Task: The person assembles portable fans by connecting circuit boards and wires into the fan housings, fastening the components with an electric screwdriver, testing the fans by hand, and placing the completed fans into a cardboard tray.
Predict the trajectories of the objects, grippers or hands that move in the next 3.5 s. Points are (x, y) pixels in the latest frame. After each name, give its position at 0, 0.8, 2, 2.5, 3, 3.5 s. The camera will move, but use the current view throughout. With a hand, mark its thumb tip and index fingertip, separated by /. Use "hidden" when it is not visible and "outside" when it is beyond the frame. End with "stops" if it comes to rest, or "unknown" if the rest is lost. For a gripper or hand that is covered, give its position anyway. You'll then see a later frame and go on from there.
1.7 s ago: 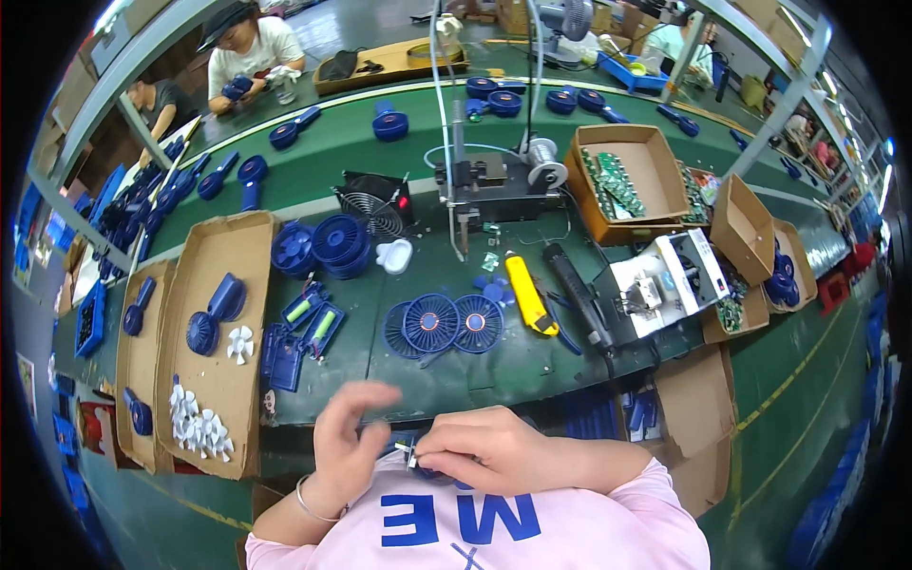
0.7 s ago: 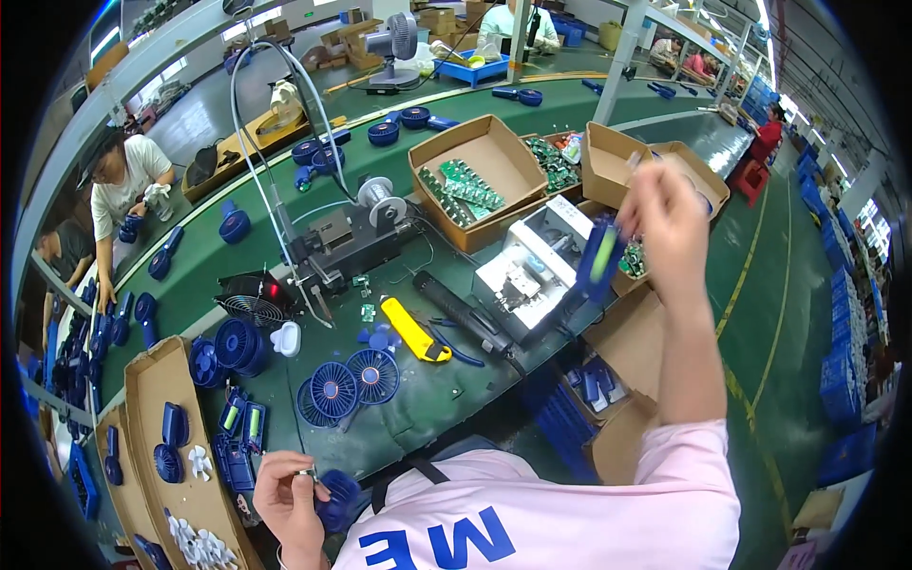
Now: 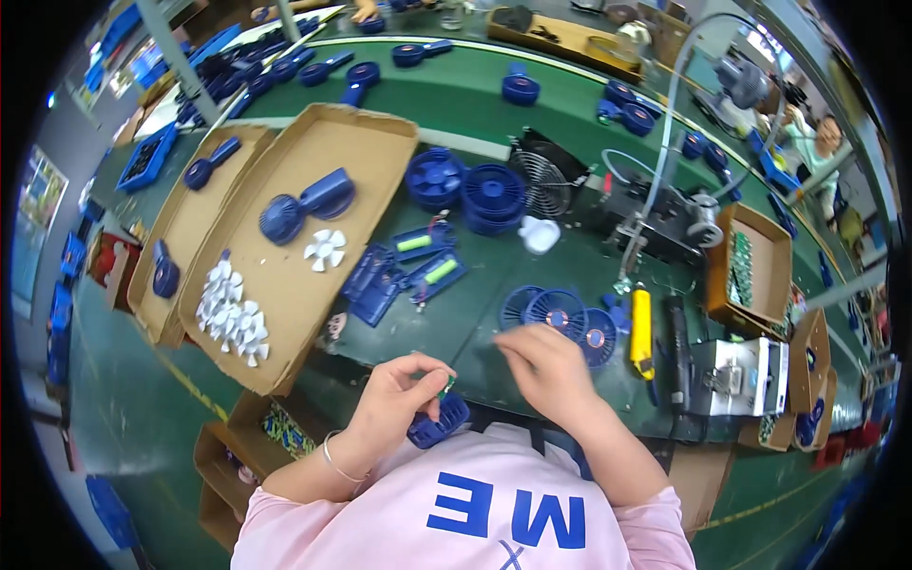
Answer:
blue fan head with wired circuit board: (439, 419) (403, 401) (496, 400) (519, 423) (552, 451) (638, 419)
blue battery holder with green cell: (436, 276) (431, 278) (510, 354) (542, 375) (588, 403) (681, 411)
left hand: (444, 374)/(452, 375) (389, 352)/(405, 356) (486, 379)/(495, 369) (521, 395)/(526, 360) (559, 426)/(573, 386) (495, 156)/(496, 144)
right hand: (512, 350)/(505, 339) (437, 300)/(428, 291) (504, 373)/(511, 373) (524, 423)/(548, 391) (566, 449)/(590, 422) (656, 454)/(682, 430)

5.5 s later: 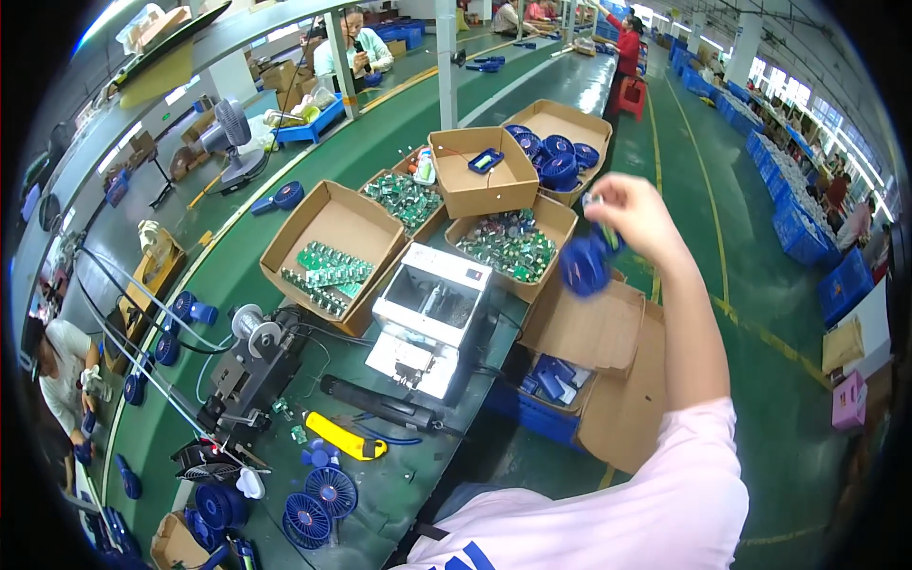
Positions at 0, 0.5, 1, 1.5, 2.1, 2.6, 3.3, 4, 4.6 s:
blue fan head with wired circuit board: (583, 265) outside (252, 557) (280, 561) (296, 551) (294, 550) (306, 552) (344, 553) (552, 400)
blue battery holder with green cell: (608, 237) (491, 417) (345, 568) (353, 516) (336, 502) (336, 498) (342, 497) (369, 482) (597, 376)
right hand: (588, 211)/(593, 204) (441, 209)/(432, 197) outside/(318, 552) (350, 535)/(323, 523) (344, 521)/(333, 509) (343, 518)/(331, 501) (353, 519)/(342, 500) (385, 515)/(377, 496) (579, 358)/(574, 348)

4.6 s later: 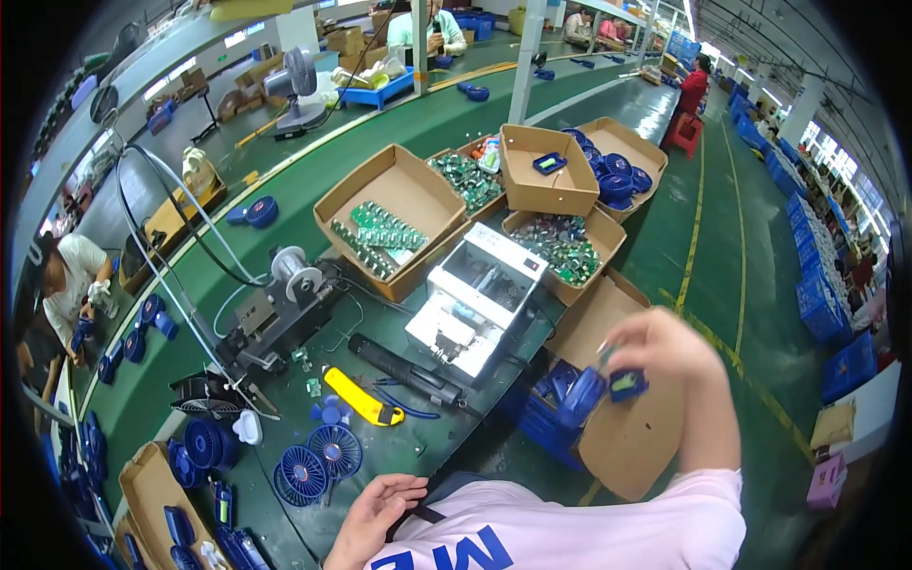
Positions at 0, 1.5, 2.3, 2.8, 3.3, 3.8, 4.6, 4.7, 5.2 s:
plain blue fan grille: (286, 489) (286, 489) (286, 489) (293, 479) (252, 467) (203, 438) stops
blue fan grille with orange ring: (302, 472) (305, 469) (301, 503) (323, 490) (323, 496) hidden hidden hidden (264, 497)
blue fan grille with orange ring: (333, 452) (334, 449) (307, 487) (330, 480) (328, 485) (273, 493) (265, 498) stops
blue handheld fan: (181, 544) (181, 544) (181, 544) (181, 544) (181, 544) (181, 544) (162, 524) (179, 525) (278, 484)
blue fan grille with orange ring: hidden hidden hidden hidden hidden hidden (144, 500) (159, 495) (255, 463)
left hand: (406, 499)/(413, 479) (347, 483)/(292, 447) (285, 496)/(297, 484) (306, 489)/(281, 464) (246, 474)/(231, 457) (195, 450)/(178, 444) (188, 539)/(159, 518) (207, 554)/(182, 509) (285, 509)/(292, 469)
right hand: (614, 362)/(610, 352) (370, 466)/(334, 417) (346, 512)/(316, 462) (361, 513)/(338, 466) (359, 513)/(330, 471) (310, 508)/(266, 486) (303, 503)/(284, 493) (307, 505)/(286, 493) (481, 389)/(455, 406)

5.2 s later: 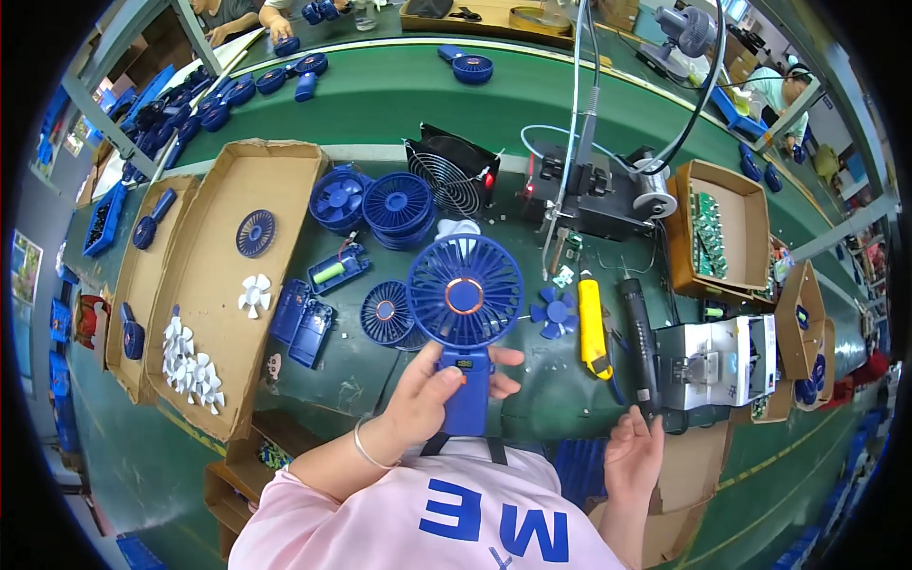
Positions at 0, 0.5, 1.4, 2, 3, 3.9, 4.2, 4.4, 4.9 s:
blue handheld fan: (465, 335) (485, 373) (471, 353) (461, 359) (466, 372) (364, 384) (347, 377) (336, 362) (315, 410)
blue fan grille with orange ring: (465, 294) (491, 332) (472, 321) (437, 348) (470, 349) (420, 373) (401, 395) (394, 372) (390, 281)
left hand: (455, 370)/(490, 334) (491, 424)/(503, 368) (474, 394)/(488, 356) (484, 405)/(497, 360) (474, 418)/(481, 382) (349, 425)/(391, 333) (321, 398)/(390, 348) (321, 384)/(371, 341) (348, 408)/(284, 361)
right hand: (659, 418)/(632, 410) (671, 406)/(640, 389) (630, 413)/(604, 408) (542, 378)/(529, 380) (546, 380)/(536, 381) (385, 413)/(407, 330) (364, 419)/(376, 351) (365, 395)/(364, 332) (281, 318)/(281, 286)

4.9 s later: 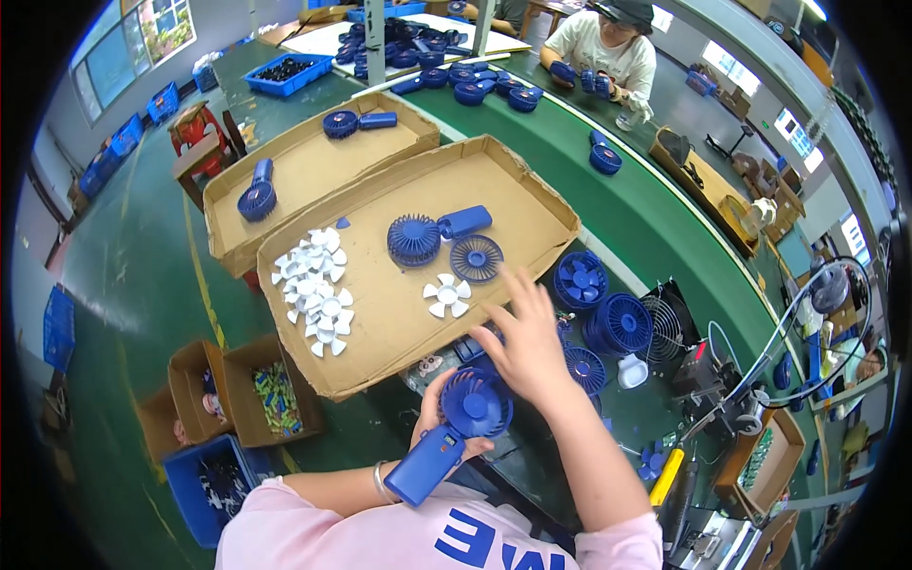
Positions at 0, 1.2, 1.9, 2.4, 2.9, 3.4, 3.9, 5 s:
blue handheld fan: (456, 430) (554, 468) (558, 477) (556, 477) (551, 463) (583, 473) (584, 479) (600, 145)
blue fan grille with orange ring: (476, 258) (583, 444) (592, 458) (589, 458) (579, 453) (584, 485) (582, 493) (613, 135)
left hand: (497, 450)/(451, 370) (550, 471)/(578, 405) (561, 507)/(591, 416) (556, 500)/(587, 415) (568, 461)/(569, 410) (564, 501)/(576, 439) (566, 503)/(583, 450) (536, 185)/(535, 173)
right hand: (481, 335)/(496, 308) (554, 482)/(602, 410) (561, 499)/(600, 426) (560, 499)/(598, 426) (554, 486)/(604, 425) (640, 446)/(595, 450) (636, 441)/(594, 454) (583, 465)/(563, 451)

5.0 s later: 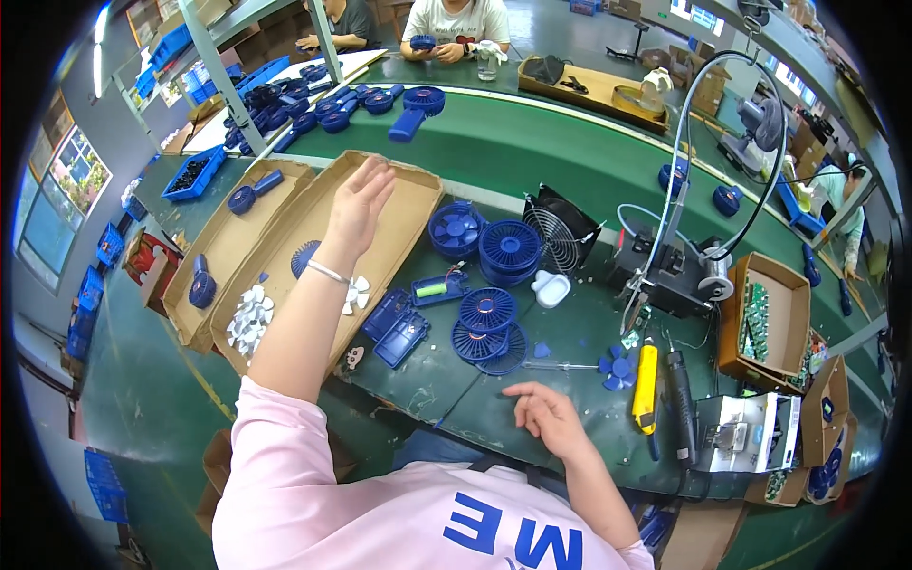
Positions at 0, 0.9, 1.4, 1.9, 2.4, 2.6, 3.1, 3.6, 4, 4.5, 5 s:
blue handheld fan: (305, 261) (498, 343) (553, 389) (522, 385) (530, 391) (532, 395) (548, 406) (555, 410) (547, 404) (550, 411) (546, 402)
black electric screwdriver: (681, 408) (681, 408) (681, 406) (724, 444) (657, 460) (668, 433) (625, 483) (637, 490) (651, 490) (657, 488) (715, 428)
left hand: (375, 174)/(378, 165) (505, 403)/(522, 347) (530, 426)/(569, 402) (527, 426)/(548, 402) (547, 425)/(552, 414) (557, 430)/(559, 418) (570, 436)/(569, 436) (568, 439)/(570, 438) (568, 440)/(574, 432) (570, 448)/(574, 437) (538, 412)/(568, 405)
right hand: (528, 397)/(508, 391) (580, 439)/(563, 443) (698, 474)/(679, 452) (789, 490)/(784, 456) (658, 456)/(596, 428) (701, 453)/(642, 405) (645, 535)/(636, 467) (588, 498)/(644, 482) (668, 530)/(677, 479) (681, 520)/(671, 477) (723, 423)/(726, 412)

